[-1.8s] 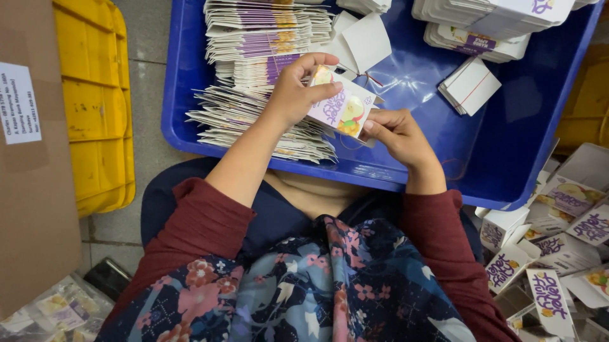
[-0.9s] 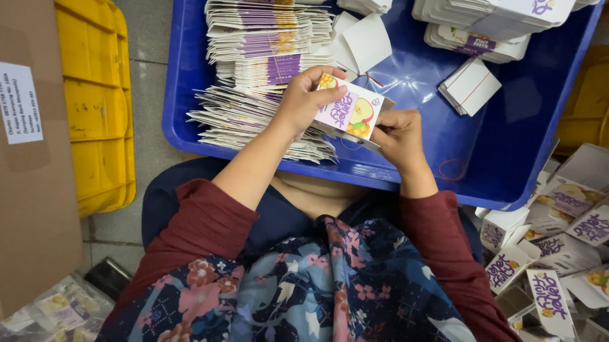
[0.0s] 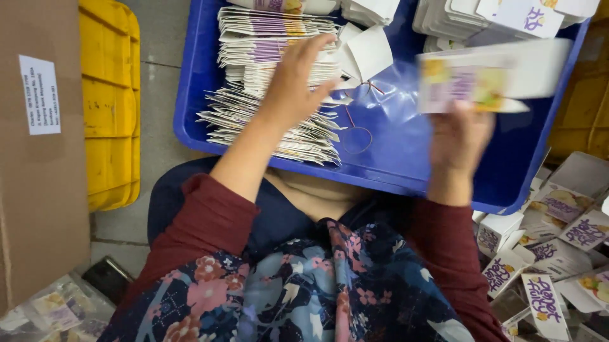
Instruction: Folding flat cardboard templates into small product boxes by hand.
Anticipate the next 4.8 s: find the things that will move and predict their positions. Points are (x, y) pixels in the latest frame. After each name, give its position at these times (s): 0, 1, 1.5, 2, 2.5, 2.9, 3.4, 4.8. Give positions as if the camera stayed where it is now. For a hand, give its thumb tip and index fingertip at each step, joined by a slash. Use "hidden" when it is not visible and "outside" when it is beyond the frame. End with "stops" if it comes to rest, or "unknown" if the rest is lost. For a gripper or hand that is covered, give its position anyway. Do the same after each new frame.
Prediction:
white and purple juice box: hidden hidden hidden hidden (324, 100) (327, 97) (343, 63) (384, 46)
left hand: (331, 81)/(329, 42) (279, 84)/(287, 85) (298, 88)/(296, 85) (300, 86)/(296, 87) (306, 101)/(296, 91) (294, 100)/(287, 83) (300, 72)/(293, 65) (355, 88)/(322, 15)

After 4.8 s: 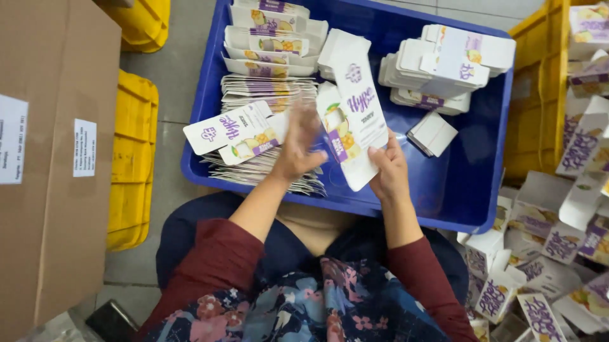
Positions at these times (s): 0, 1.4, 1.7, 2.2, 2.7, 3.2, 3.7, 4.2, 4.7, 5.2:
white and purple juice box: (354, 119) (342, 147) (352, 147) (334, 139) (346, 129) (330, 171) (331, 161) (331, 159) (331, 161) (329, 164)
left hand: (333, 154)/(302, 105) (319, 144)/(332, 115) (327, 183)/(330, 115) (337, 166)/(322, 108) (335, 166)/(299, 100) (320, 156)/(346, 137) (330, 149)/(347, 134) (334, 161)/(348, 145) (341, 158)/(353, 147) (341, 159)/(358, 147)
right hand: (370, 150)/(379, 127) (350, 180)/(369, 133) (366, 170)/(379, 131) (344, 168)/(359, 142) (357, 157)/(360, 142) (369, 180)/(367, 130) (382, 161)/(363, 139) (352, 176)/(378, 133) (358, 179)/(364, 135) (352, 172)/(365, 140)

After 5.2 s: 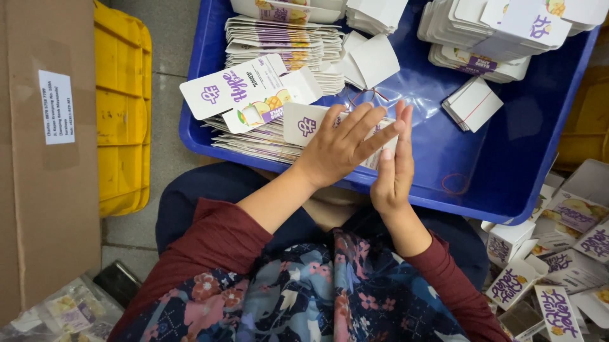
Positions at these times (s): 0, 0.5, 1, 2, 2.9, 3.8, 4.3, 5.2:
white and purple juice box: (360, 138) (352, 143) (346, 138) (347, 124) (301, 74) (354, 123) (338, 112) (357, 122)
white folded cardboard insert: (375, 61) (375, 61) (375, 61) (375, 61) (375, 61) (392, 120) (451, 101) (397, 142)
left hand: (374, 132)/(401, 121) (377, 142)/(409, 132) (369, 129)/(385, 96) (372, 125)/(399, 110) (324, 90)/(311, 51) (353, 163)/(368, 107) (328, 132)/(351, 77) (329, 113)/(368, 93)
right hand: (387, 150)/(409, 111) (371, 200)/(413, 112) (373, 168)/(404, 114) (374, 161)/(417, 104) (383, 68)/(417, 40) (367, 134)/(394, 101) (454, 116)/(449, 99) (393, 147)/(400, 131)

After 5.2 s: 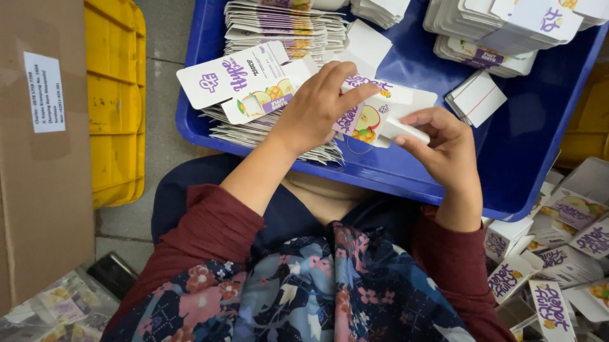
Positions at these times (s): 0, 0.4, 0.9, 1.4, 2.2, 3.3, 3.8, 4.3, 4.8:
white and purple juice box: (362, 114) (361, 119) (367, 124) (367, 136) (369, 144) hidden hidden hidden hidden
white and purple juice box: (247, 81) (247, 81) (247, 81) (247, 81) (247, 81) (268, 76) (270, 71) (325, 48) (387, 81)
white folded cardboard insert: (405, 132) (388, 141) hidden hidden hidden hidden hidden hidden hidden
left hand: (333, 105)/(374, 85) (341, 102)/(372, 91) (338, 115)/(378, 103) (343, 141)/(381, 112) (346, 153)/(384, 119) (291, 115)/(280, 33) (283, 113)/(282, 31) (337, 79)/outside (370, 102)/(338, 41)
right hand: (397, 140)/(404, 124) (394, 152)/(390, 132) (383, 151)/(386, 135) (386, 152)/(385, 146) (384, 157)/(384, 160) unknown

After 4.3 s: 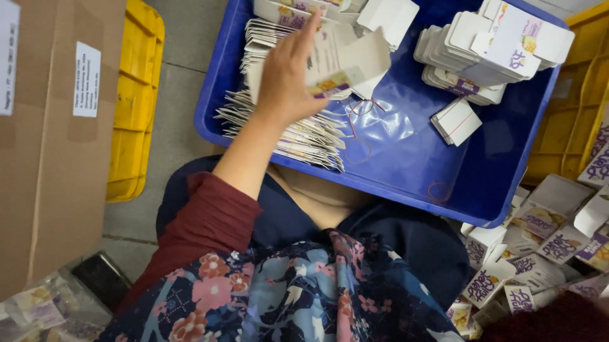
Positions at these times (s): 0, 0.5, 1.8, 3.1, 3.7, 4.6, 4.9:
white and purple juice box: (324, 66) (377, 98) (369, 141) (373, 159) stops
left hand: (331, 96)/(318, 14) (362, 115)/(335, 61) (376, 151)/(376, 96) (370, 167)/(383, 137) (364, 164)/(376, 118) (364, 159)/(381, 121) (364, 157)/(384, 124)
right hand: (561, 161)/(582, 145) (348, 151)/(374, 122) (375, 151)/(401, 110) (417, 165)/(415, 127) (399, 157)/(401, 145) (378, 169)/(391, 138) (376, 168)/(388, 143)

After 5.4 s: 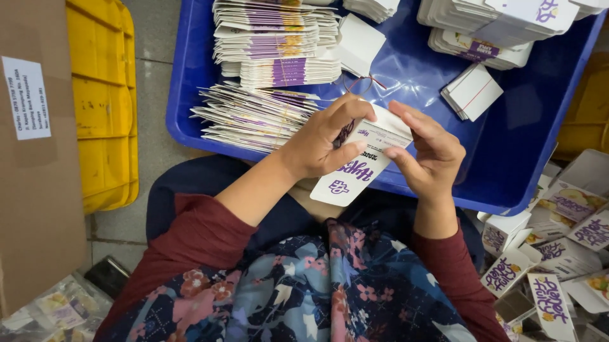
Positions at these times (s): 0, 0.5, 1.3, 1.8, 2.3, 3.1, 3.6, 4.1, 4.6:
white and purple juice box: (366, 147) (359, 135) (281, 44) (290, 50) (297, 58) (322, 120) (323, 119) (326, 125) (327, 115)
white folded cardboard insert: (361, 43) (361, 43) (361, 43) (345, 43) (365, 55) (418, 88) (369, 129) (355, 139) (364, 124)
left hand: (363, 147)/(377, 117) (344, 98)/(354, 88) (297, 58)/(290, 23) (304, 70)/(299, 32) (313, 81)/(311, 36) (320, 106)/(332, 103) (323, 140)/(331, 118) (313, 149)/(321, 129) (316, 87)/(317, 56)
right hand: (383, 152)/(401, 115) (368, 131)/(383, 107) (373, 91)/(387, 61) (356, 74)/(376, 25) (383, 80)/(403, 43) (428, 104)/(425, 80) (376, 143)/(382, 112) (376, 139)/(373, 114) (380, 120)/(371, 107)

